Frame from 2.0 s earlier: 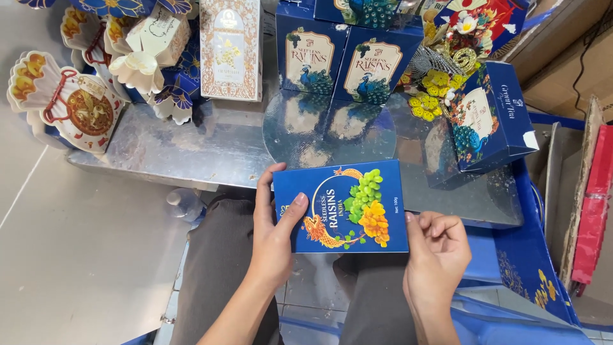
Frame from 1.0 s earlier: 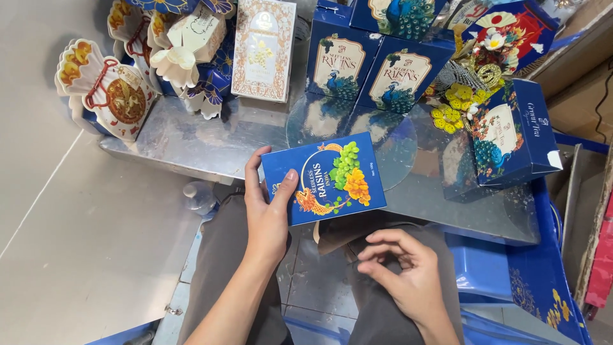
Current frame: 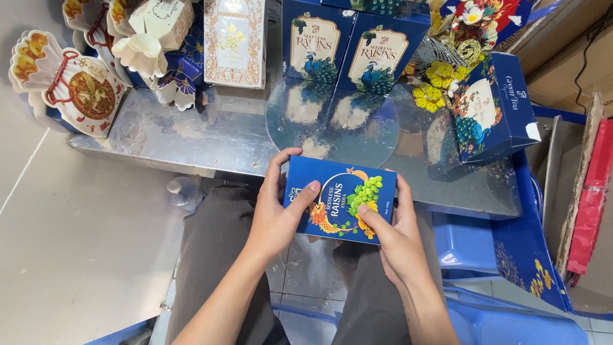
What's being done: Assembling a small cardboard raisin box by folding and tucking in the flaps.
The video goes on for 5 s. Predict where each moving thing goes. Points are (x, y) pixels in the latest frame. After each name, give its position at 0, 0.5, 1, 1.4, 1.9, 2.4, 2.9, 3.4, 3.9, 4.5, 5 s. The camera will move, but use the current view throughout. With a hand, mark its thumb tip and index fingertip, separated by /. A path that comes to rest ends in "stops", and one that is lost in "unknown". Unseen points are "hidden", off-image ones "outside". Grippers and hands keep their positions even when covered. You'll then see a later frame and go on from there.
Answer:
blue raisin box with grape and dragon design: (340, 200) (344, 208) (341, 206) (340, 206) (337, 204) (337, 199) (328, 193) (340, 197) (345, 202) stops
left hand: (318, 182)/(301, 154) (327, 193)/(312, 159) (323, 188)/(308, 156) (323, 190)/(307, 157) (322, 186)/(309, 154) (303, 177)/(292, 147) (292, 173)/(278, 145) (318, 184)/(300, 152) (331, 195)/(306, 157) stops
right hand: (360, 205)/(384, 173) (343, 205)/(383, 178) (350, 211)/(378, 177) (341, 198)/(377, 178) (353, 212)/(376, 173) (396, 242)/(407, 160) (379, 199)/(381, 189) (362, 203)/(394, 170) (369, 210)/(395, 166) stops

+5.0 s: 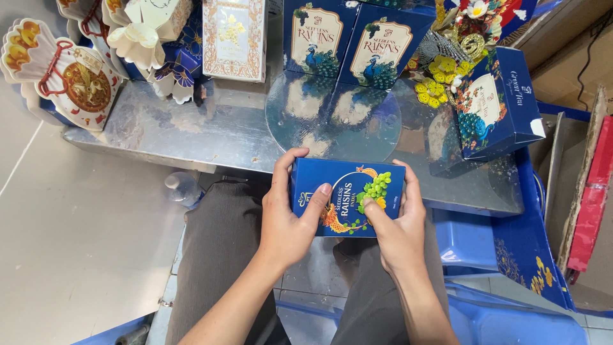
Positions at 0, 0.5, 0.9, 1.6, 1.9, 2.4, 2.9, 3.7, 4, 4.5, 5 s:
blue raisin box with grape and dragon design: (347, 198) (351, 199) (349, 200) (350, 199) (350, 201) (357, 204) (344, 189) (351, 196) (350, 197) (353, 195) (341, 183)
left hand: (331, 188)/(307, 152) (333, 192)/(307, 152) (332, 193)/(306, 153) (332, 192)/(308, 153) (332, 192)/(306, 151) (339, 197)/(314, 155) (320, 176)/(298, 146) (335, 182)/(313, 153) (336, 186)/(312, 152) (339, 185)/(312, 150) (321, 170)/(300, 143)
right hand: (365, 203)/(395, 161) (358, 194)/(401, 159) (365, 202)/(401, 160) (368, 204)/(402, 160) (360, 200)/(401, 160) (377, 202)/(411, 167) (431, 197)/(425, 188) (364, 206)/(375, 195) (363, 209)/(369, 212) (365, 194)/(378, 197) (389, 197)/(396, 208)

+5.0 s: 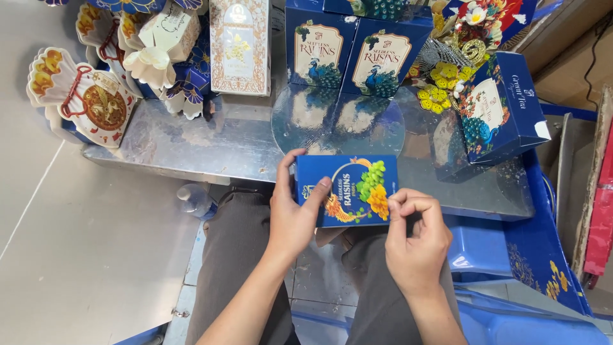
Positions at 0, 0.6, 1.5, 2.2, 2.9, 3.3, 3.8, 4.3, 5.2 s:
blue raisin box with grape and dragon design: (347, 191) (337, 169) (367, 184) (373, 199) (375, 201) (376, 202) (364, 215) (366, 210) (366, 215)
left hand: (327, 179)/(306, 153) (312, 174)/(283, 156) (336, 194)/(325, 169) (347, 208)/(354, 194) (351, 209)/(354, 197) (352, 214)/(357, 197) (350, 224)/(349, 213) (352, 220)/(354, 210) (354, 222)/(353, 216)
right hand: (395, 204)/(403, 214) (356, 203)/(362, 175) (377, 199)/(383, 179) (382, 199)/(391, 184) (383, 198)/(392, 184) (384, 197)/(389, 186) (375, 204)/(374, 190) stops

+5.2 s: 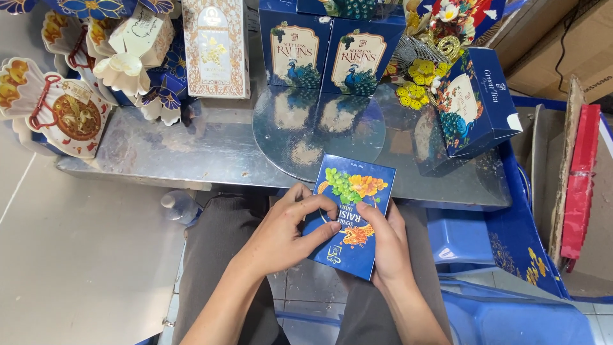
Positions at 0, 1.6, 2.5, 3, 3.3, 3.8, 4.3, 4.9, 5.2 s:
blue raisin box with grape and dragon design: (350, 217) (340, 190) (339, 176) (343, 181) (342, 179) (308, 205) (311, 210) (316, 222) (313, 218)
left hand: (338, 225)/(336, 219) (340, 195)/(312, 152) (326, 173)/(305, 161) (321, 176)/(323, 174) (320, 170)/(338, 180) (290, 188)/(306, 171) (270, 187)/(275, 183) (323, 230)/(315, 228) (320, 226)/(316, 215)

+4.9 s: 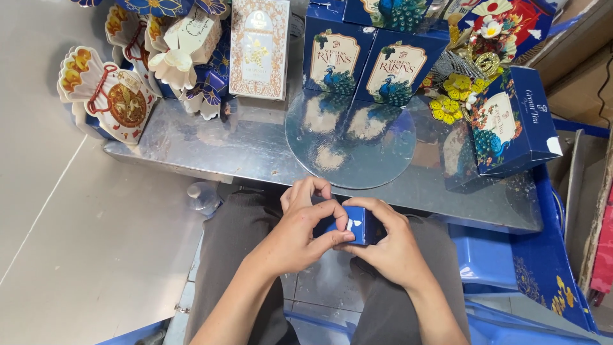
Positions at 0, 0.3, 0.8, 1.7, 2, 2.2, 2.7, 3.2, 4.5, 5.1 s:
blue raisin box with grape and dragon design: (343, 224) (340, 220) (344, 221) (345, 220) (345, 227) (344, 224) (342, 227) (343, 235) (338, 242) (338, 245)
left hand: (351, 233)/(342, 230) (348, 229)/(345, 218) (352, 229)/(346, 227) (351, 225)/(350, 220) (353, 229)/(347, 228) (352, 227)/(347, 224) (350, 227)/(348, 222) (354, 233)/(344, 234) stops
right hand: (334, 247)/(344, 207) (333, 240)/(345, 202) (335, 241)/(344, 203) (335, 245)/(358, 203) (334, 247)/(349, 224) (333, 248)/(352, 217) (333, 250)/(348, 223) (330, 255)/(344, 233) (329, 259)/(350, 237) (334, 258)/(351, 240)

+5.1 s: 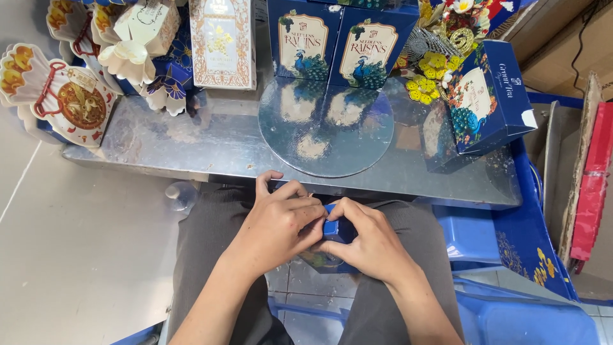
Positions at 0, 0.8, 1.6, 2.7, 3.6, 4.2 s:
blue raisin box with grape and dragon design: (323, 233) (322, 222) (329, 217) (340, 196) (335, 201) (338, 204)
left hand: (323, 216)/(323, 218) (284, 194)/(289, 211) (331, 213)/(334, 210) (273, 205)/(288, 216) (297, 190)/(307, 177) (302, 191)/(299, 193)
right hand: (320, 246)/(336, 227) (325, 237)/(348, 210) (338, 234)/(345, 219) (340, 216)/(365, 198) (330, 223)/(351, 203) (331, 225)/(351, 208)

